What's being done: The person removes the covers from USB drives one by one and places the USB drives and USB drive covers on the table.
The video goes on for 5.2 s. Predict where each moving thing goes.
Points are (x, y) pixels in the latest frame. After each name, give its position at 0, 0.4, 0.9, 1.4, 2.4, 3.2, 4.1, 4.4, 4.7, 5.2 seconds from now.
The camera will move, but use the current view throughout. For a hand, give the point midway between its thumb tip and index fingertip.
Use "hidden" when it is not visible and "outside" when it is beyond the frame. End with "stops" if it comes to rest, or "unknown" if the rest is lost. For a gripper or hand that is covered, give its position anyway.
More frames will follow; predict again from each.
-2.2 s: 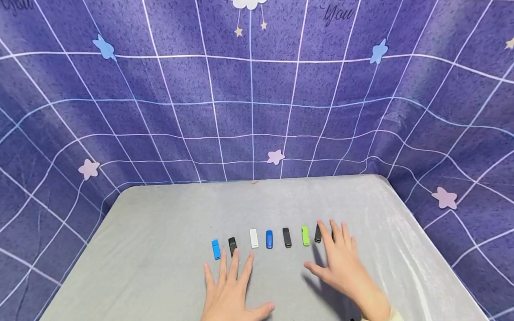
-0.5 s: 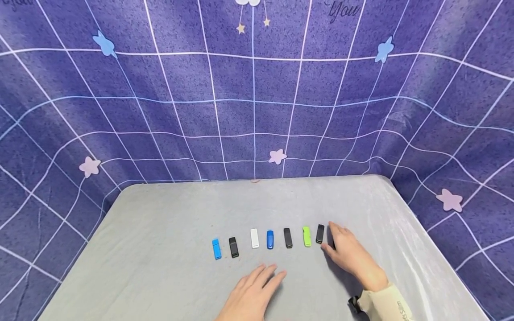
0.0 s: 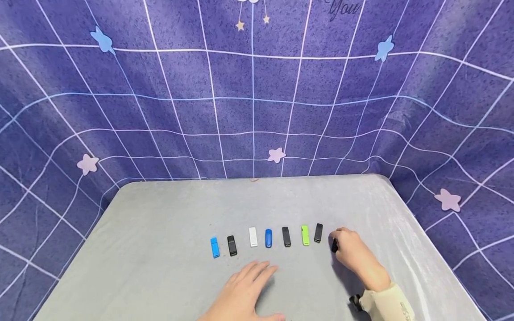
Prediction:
black USB drive: (335, 243) (342, 248) (337, 250) (321, 242) (291, 245) (276, 253) (280, 249) (275, 246) (276, 241) (277, 246)
black USB drive cover: (334, 250) (335, 254) (330, 252) (313, 242) (281, 245) (267, 254) (270, 253) (269, 251) (268, 248) (266, 245)
left hand: (276, 289) (269, 281) (263, 276) (257, 269) (262, 249) (268, 251) (266, 261) (268, 265) (268, 263) (261, 257)
right hand: (331, 246) (333, 252) (332, 255) (316, 245) (284, 248) (271, 255) (266, 254) (266, 257) (266, 250) (264, 252)

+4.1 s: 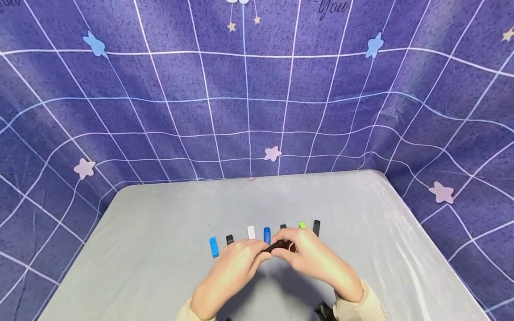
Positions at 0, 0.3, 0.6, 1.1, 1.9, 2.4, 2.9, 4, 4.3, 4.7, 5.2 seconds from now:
black USB drive: (278, 246) (273, 243) (273, 238) (274, 242) (275, 247) (275, 247) (275, 251) (279, 257) (276, 253) (279, 253) (277, 258)
left hand: (265, 258) (266, 262) (266, 260) (259, 255) (265, 251) (262, 256) (260, 261) (260, 268) (260, 263) (262, 262) (263, 267)
right hand: (264, 251) (264, 254) (263, 247) (262, 249) (260, 250) (262, 250) (266, 258) (274, 266) (272, 258) (264, 258) (272, 269)

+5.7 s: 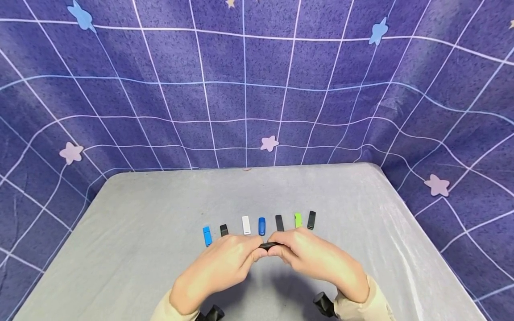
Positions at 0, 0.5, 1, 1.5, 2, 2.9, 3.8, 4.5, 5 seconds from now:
right hand: (262, 255) (262, 260) (263, 259) (264, 259) (266, 259) (258, 244) (258, 249) (256, 245) (262, 249)

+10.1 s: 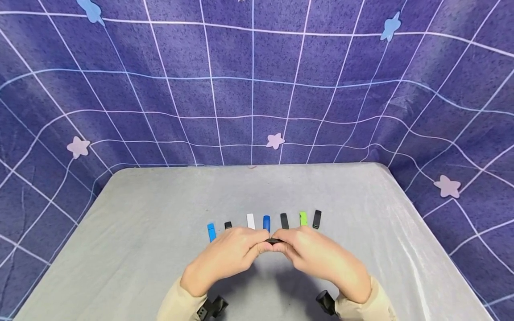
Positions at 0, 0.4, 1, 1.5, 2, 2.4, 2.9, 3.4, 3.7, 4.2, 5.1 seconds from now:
black USB drive: (277, 241) (277, 240) (294, 222) (308, 208) (308, 210) (316, 214) (340, 211) (352, 206) (351, 200) (346, 198) (341, 199)
black USB drive cover: (269, 241) (269, 239) (249, 229) (234, 221) (245, 222) (261, 226) (304, 214) (321, 202) (322, 197) stops

